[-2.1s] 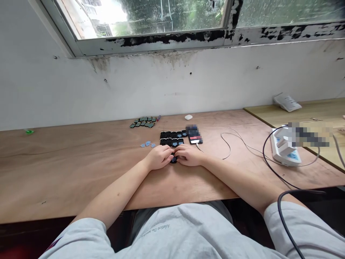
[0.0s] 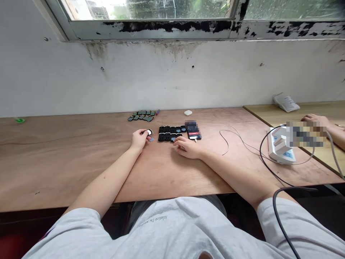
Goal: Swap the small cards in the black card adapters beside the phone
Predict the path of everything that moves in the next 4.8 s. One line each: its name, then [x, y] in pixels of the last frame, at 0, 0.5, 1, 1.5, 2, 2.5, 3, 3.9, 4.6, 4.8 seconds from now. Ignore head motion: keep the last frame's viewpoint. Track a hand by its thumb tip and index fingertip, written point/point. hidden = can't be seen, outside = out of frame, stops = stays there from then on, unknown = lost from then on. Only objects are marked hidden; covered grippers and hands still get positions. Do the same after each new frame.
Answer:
black card adapter: [149, 132] [155, 135] [153, 137] [155, 138] [157, 139] [159, 140] [161, 139] stops
left hand: [148, 132]/[148, 130] [155, 136]/[158, 134] [153, 137]/[154, 136] [157, 139]/[157, 138] [159, 141]/[160, 139] [161, 142]/[163, 139] [161, 143]/[164, 139] [161, 142]/[164, 139] [158, 138]/[159, 138] [158, 138]/[159, 138]
right hand: [178, 150]/[174, 147] [178, 150]/[175, 149] [178, 150]/[175, 151] [178, 150]/[176, 151] [178, 150]/[176, 151] [178, 150]/[176, 151] [179, 144]/[179, 147] [178, 144]/[177, 139] [177, 140]/[181, 133] [178, 141]/[182, 136]

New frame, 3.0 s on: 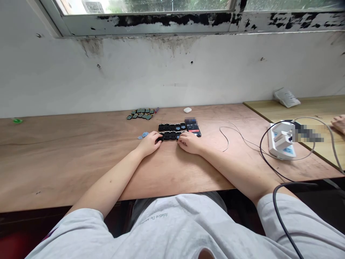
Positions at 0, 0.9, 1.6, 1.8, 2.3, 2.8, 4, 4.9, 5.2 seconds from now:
black card adapter: [183, 127] [183, 127] [183, 127] [184, 128] [184, 130] [183, 132] [172, 151] stops
left hand: [160, 141]/[163, 137] [160, 140]/[163, 137] [157, 136]/[159, 136] [157, 136]/[159, 136] [157, 137]/[159, 137] [158, 137]/[159, 136] [158, 136]/[160, 136] [168, 149]/[173, 148] [167, 148]/[171, 147]
right hand: [179, 142]/[179, 144] [178, 142]/[177, 137] [177, 138]/[180, 130] [178, 138]/[182, 133] [179, 138]/[184, 136] [178, 139]/[181, 138] [174, 157]/[174, 154] [175, 156]/[170, 151] [175, 155]/[170, 151]

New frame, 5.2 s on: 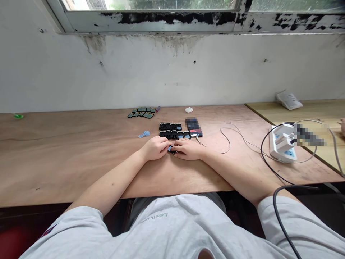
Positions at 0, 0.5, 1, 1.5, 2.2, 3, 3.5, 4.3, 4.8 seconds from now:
black card adapter: [171, 150] [171, 150] [172, 150] [171, 150] [163, 135] [146, 127] [149, 127] [150, 131] [146, 128]
left hand: [168, 147]/[172, 147] [167, 146]/[171, 147] [168, 147]/[171, 147] [171, 152]/[174, 149] [164, 139]/[163, 136] [142, 125]/[142, 128] [149, 127]/[146, 128] [154, 132]/[149, 133] [150, 128]/[147, 130]
right hand: [175, 155]/[171, 150] [177, 153]/[172, 151] [180, 151]/[173, 151] [179, 151]/[174, 151] [180, 148]/[173, 143] [180, 148]/[175, 147] stops

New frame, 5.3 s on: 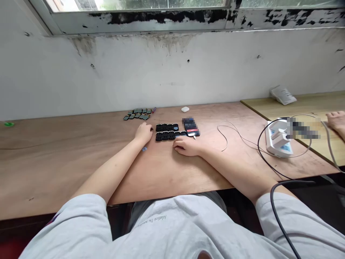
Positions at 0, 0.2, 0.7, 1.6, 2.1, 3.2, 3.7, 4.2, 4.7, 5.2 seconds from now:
black card adapter: [151, 129] [152, 128] [157, 130] stops
black card adapter: [183, 134] [183, 134] [183, 134] [181, 136] [173, 149] [146, 132] [144, 133] [152, 137] [155, 138] [156, 139]
left hand: [150, 130]/[152, 131] [153, 131]/[153, 129] [155, 133]/[159, 128] [147, 136]/[148, 137] [159, 148]/[161, 147] [147, 130]/[148, 132] [142, 127]/[143, 132] [153, 138]/[153, 139] [157, 139]/[158, 138] [157, 142]/[159, 139]
right hand: [176, 149]/[174, 150] [176, 149]/[174, 151] [177, 149]/[175, 151] [178, 138]/[182, 140] [173, 154]/[176, 155] [176, 147]/[177, 150] stops

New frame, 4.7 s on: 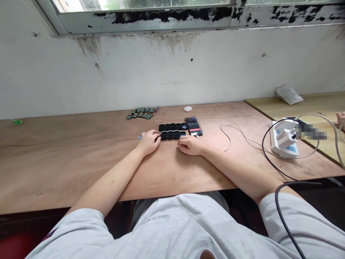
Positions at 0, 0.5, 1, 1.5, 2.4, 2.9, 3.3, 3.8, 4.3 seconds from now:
black card adapter: [184, 126] [184, 126] [184, 126] [184, 126] [185, 131] hidden hidden hidden [178, 151]
left hand: [160, 137]/[162, 137] [160, 140]/[162, 138] [162, 140]/[165, 138] [159, 137]/[161, 137] [157, 136]/[159, 137] [154, 135]/[156, 136] [152, 137]/[153, 137] [147, 136]/[147, 134] [145, 134]/[147, 132]
right hand: [179, 147]/[180, 149] [178, 147]/[180, 149] [178, 147]/[180, 149] [180, 136]/[181, 132] [181, 137]/[183, 133] [188, 133]/[187, 134] [186, 133]/[189, 137] [180, 141]/[185, 144] [178, 150]/[176, 151]

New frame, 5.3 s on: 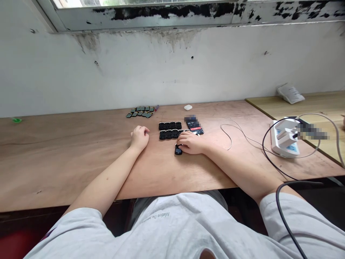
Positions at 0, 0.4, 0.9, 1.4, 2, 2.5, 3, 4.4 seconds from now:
left hand: [145, 134]/[148, 133] [145, 133]/[149, 130] [149, 133]/[149, 131] [159, 136]/[158, 134] [167, 142]/[170, 140] [170, 141]/[172, 139] [144, 132]/[143, 132] [172, 152]/[175, 144]
right hand: [180, 146]/[177, 147] [180, 145]/[178, 148] [178, 150]/[174, 146] [179, 150]/[174, 148] [180, 153]/[176, 149] [178, 150]/[179, 147] [180, 152]/[178, 150] [176, 149]/[176, 146]

